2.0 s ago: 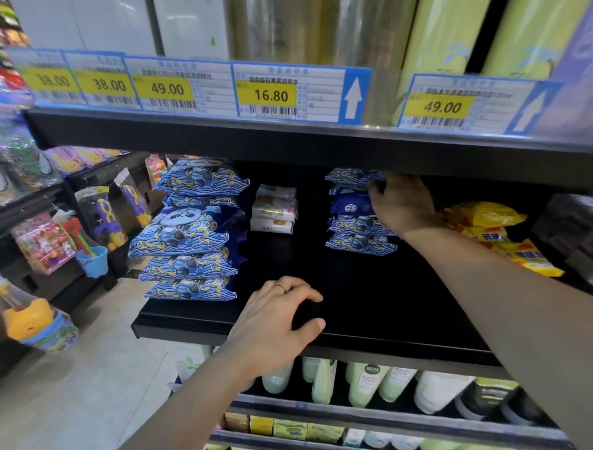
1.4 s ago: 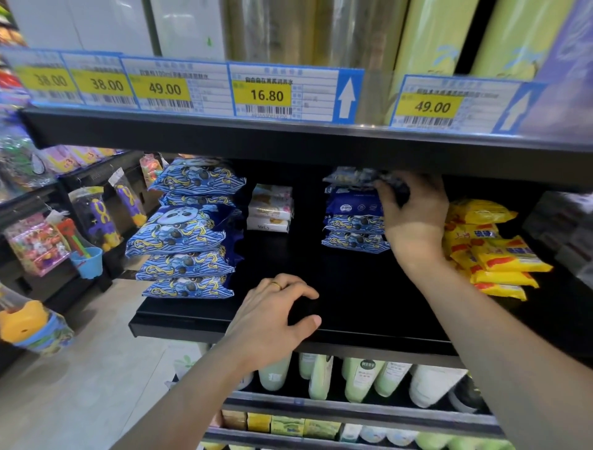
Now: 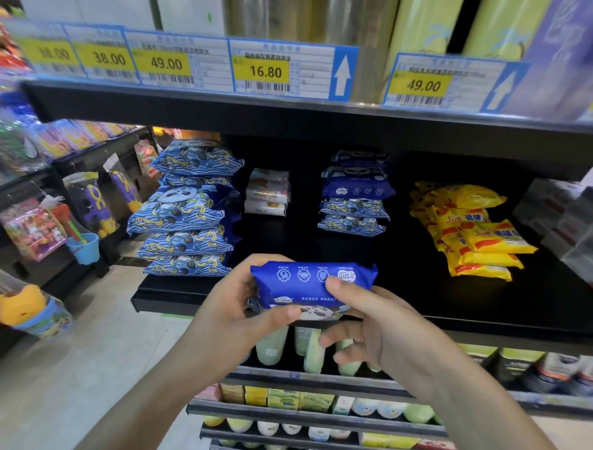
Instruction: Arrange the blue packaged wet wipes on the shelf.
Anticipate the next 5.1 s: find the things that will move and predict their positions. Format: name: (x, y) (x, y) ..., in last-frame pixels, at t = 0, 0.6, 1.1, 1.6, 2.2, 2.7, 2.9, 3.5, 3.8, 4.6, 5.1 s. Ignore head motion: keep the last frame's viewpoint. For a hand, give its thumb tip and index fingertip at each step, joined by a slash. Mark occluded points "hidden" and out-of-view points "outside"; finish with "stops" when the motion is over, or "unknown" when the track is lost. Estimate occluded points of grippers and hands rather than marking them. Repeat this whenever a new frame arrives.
blue panda wet wipes pack: (311, 290) (310, 292) (304, 304) (293, 285) (285, 306) (267, 298) (216, 241) (189, 175) (189, 176) (184, 180) (184, 180)
left hand: (300, 311)/(293, 269) (259, 273)/(272, 284) (300, 302)/(294, 289) (292, 316)/(281, 273) (275, 351)/(281, 272) (273, 336)/(278, 252) (221, 283)/(225, 195) (190, 190)/(195, 148) (190, 189)/(197, 147) (288, 275)/(300, 235) (311, 286)/(317, 267)
right hand: (327, 284)/(312, 285) (325, 319)/(337, 262) (314, 351)/(333, 262) (338, 280)/(313, 283) (310, 326)/(310, 282) (276, 342)/(288, 258) (302, 272)/(312, 236) (311, 279)/(313, 247) (310, 279)/(311, 249) (328, 261)/(330, 243) (359, 203)/(369, 164)

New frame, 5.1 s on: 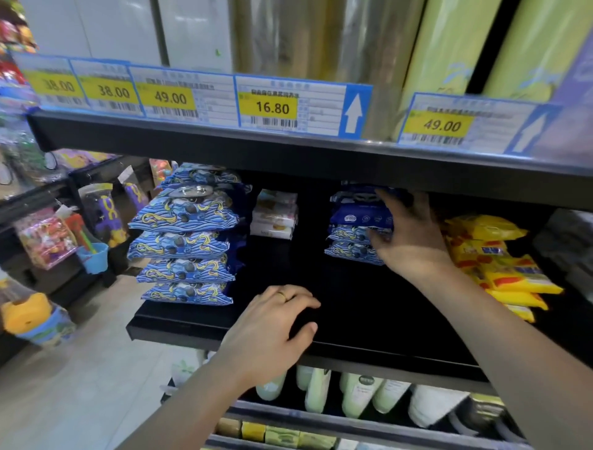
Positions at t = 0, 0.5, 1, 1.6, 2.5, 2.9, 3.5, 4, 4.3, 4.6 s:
blue panda wet wipes pack: (361, 213) (365, 215) (339, 317) (329, 324) (332, 335) (332, 345) (327, 334) (330, 336) (339, 311) (310, 265)
left hand: (315, 321)/(322, 299) (316, 321)/(321, 300) (330, 309)/(331, 302) (322, 342)/(312, 300) (293, 294)/(305, 316) (321, 342)/(318, 319) (319, 358)/(309, 307) (316, 361)/(306, 295) (288, 342)/(293, 306) (288, 355)/(301, 322)
right hand: (369, 232)/(379, 191) (375, 232)/(375, 196) (345, 350)/(350, 299) (377, 317)/(371, 298) (350, 376)/(361, 298) (340, 390)/(363, 290) (370, 309)/(331, 331) (354, 348)/(339, 321) (355, 346)/(363, 283) (315, 289)/(329, 242)

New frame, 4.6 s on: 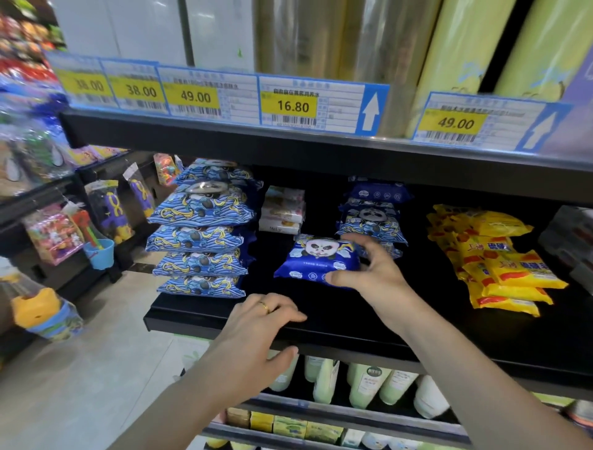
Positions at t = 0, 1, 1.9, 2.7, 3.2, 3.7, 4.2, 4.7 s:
blue panda wet wipes pack: (321, 260) (290, 252) stops
blue panda wet wipes pack: (372, 225) (367, 224) (368, 288) (338, 308) (346, 323) (338, 323) (335, 324) (333, 318)
left hand: (300, 346)/(312, 314) (326, 313)/(331, 294) (326, 277)/(333, 275) (331, 322)/(319, 285) (329, 340)/(324, 291) (307, 288)/(317, 310) (321, 316)/(328, 302) (326, 340)/(322, 295)
right hand: (325, 283)/(339, 238) (375, 238)/(383, 215) (381, 317)/(379, 273) (379, 303)/(365, 291) (363, 318)/(357, 311) (357, 358)/(362, 289) (342, 371)/(382, 269) (367, 298)/(350, 295)

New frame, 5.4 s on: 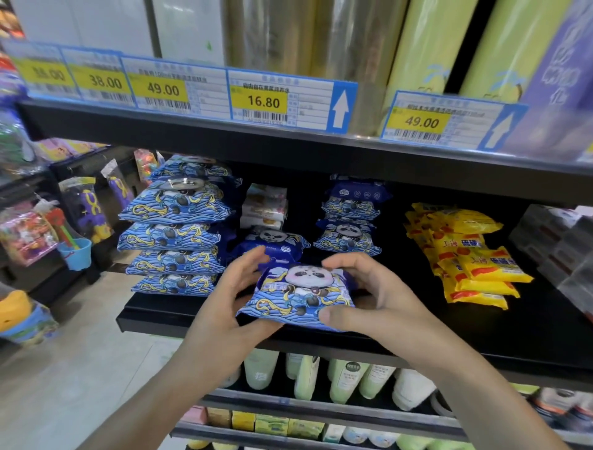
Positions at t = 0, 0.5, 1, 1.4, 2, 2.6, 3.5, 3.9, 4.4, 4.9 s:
blue panda wet wipes pack: (300, 296) (294, 229) (271, 226) stops
blue panda wet wipes pack: (347, 238) (347, 238) (347, 238) (347, 238) (345, 237) (359, 270) (331, 315) (330, 321) (322, 314) (318, 335)
left hand: (284, 321)/(267, 250) (284, 310)/(294, 284) (302, 298)/(298, 258) (302, 298)/(297, 262) (299, 309)/(298, 273) (294, 299)/(298, 283) (311, 324)/(311, 302) (307, 341)/(306, 299) (269, 310)/(278, 289) (309, 329)/(296, 322)
right hand: (325, 322)/(324, 270) (304, 243)/(313, 208) (280, 233)/(285, 203) (278, 239)/(285, 199) (348, 258)/(351, 228) (370, 289)/(373, 267) (356, 337)/(387, 271) (352, 298)/(328, 312) (351, 322)/(344, 290) (333, 369)/(351, 282)

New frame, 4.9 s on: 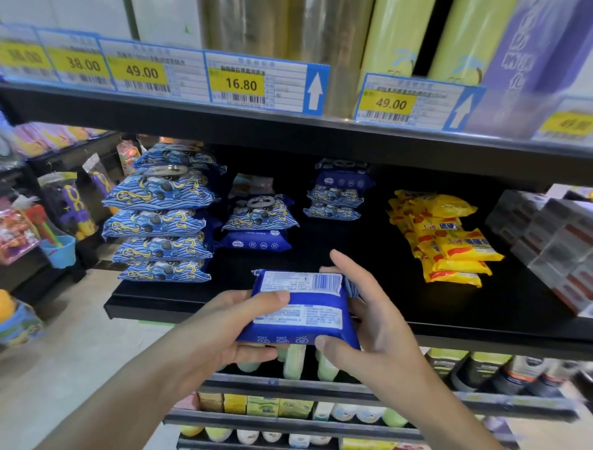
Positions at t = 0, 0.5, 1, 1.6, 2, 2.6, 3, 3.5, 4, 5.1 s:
blue panda wet wipes pack: (300, 308) (293, 301) (296, 296) (300, 273) (268, 257) (246, 256) (251, 265) stops
blue panda wet wipes pack: (343, 180) (343, 180) (343, 180) (343, 180) (343, 180) (343, 180) (343, 180) (339, 177) (339, 192) (321, 305)
left hand: (292, 304)/(281, 302) (282, 311)/(281, 283) (286, 319)/(278, 273) (252, 303)/(247, 278) (239, 352)/(252, 315) (260, 313)/(271, 287) (283, 279)/(280, 258) (284, 280)/(283, 261) (288, 280)/(286, 259) (311, 323)/(302, 291)
right hand: (316, 340)/(331, 259) (313, 336)/(366, 244) (322, 282)/(307, 301) (314, 309)/(317, 251) (279, 284)/(284, 234) (273, 270)/(277, 246) (347, 226)/(348, 213) (344, 188)/(355, 155) (357, 206)/(350, 182) (367, 286)/(332, 294)

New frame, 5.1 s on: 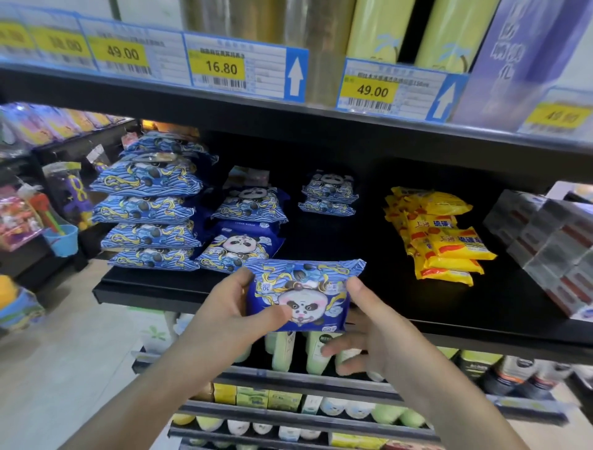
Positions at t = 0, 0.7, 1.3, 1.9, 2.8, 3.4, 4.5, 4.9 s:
blue panda wet wipes pack: (301, 294) (297, 308) (294, 313) (301, 301) (254, 226) (243, 228) stops
left hand: (293, 312)/(286, 280) (242, 307)/(255, 289) (285, 308)/(282, 298) (292, 318)/(291, 274) (238, 306)/(241, 291) (264, 306)/(268, 289) (336, 271)/(338, 258) (335, 270)/(338, 258)
right hand: (347, 276)/(316, 285) (316, 335)/(317, 276) (302, 356)/(325, 266) (317, 291)/(306, 303) (261, 247)/(274, 200) (247, 239)/(261, 205) (330, 203)/(334, 173) (339, 199)/(335, 176)

